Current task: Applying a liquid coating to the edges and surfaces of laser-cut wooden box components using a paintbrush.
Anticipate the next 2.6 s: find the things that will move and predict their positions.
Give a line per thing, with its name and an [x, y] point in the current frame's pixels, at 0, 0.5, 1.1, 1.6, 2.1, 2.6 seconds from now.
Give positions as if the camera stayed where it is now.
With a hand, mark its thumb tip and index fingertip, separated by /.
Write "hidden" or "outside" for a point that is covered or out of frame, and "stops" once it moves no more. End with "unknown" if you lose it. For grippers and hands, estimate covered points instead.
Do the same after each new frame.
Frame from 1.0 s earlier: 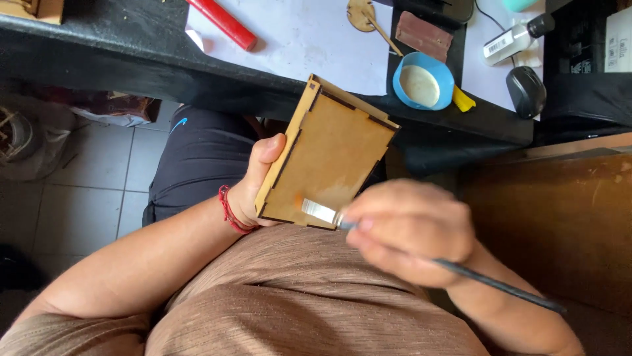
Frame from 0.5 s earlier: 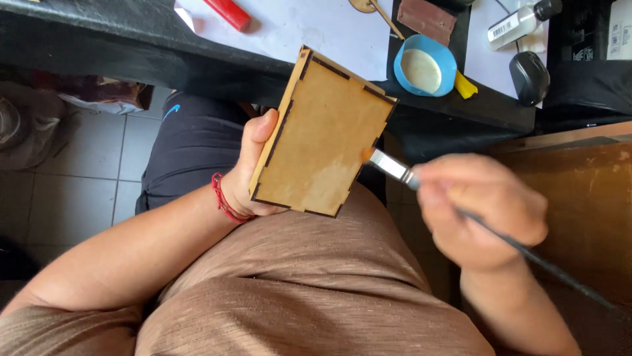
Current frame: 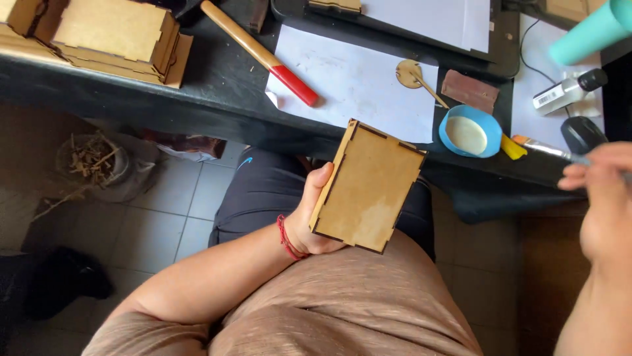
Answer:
laser-cut wooden box: [368, 187] [360, 193] [361, 191] [358, 185] [358, 178] [363, 185]
flat paintbrush with dark handle: [607, 168] [564, 140] [524, 153] [536, 167] [495, 265] [493, 278]
right hand: [602, 162]/[593, 162] [522, 134]/[526, 138] [489, 142]/[497, 151] [547, 156]/[547, 166] [441, 235]/[456, 232] [421, 235]/[436, 249]

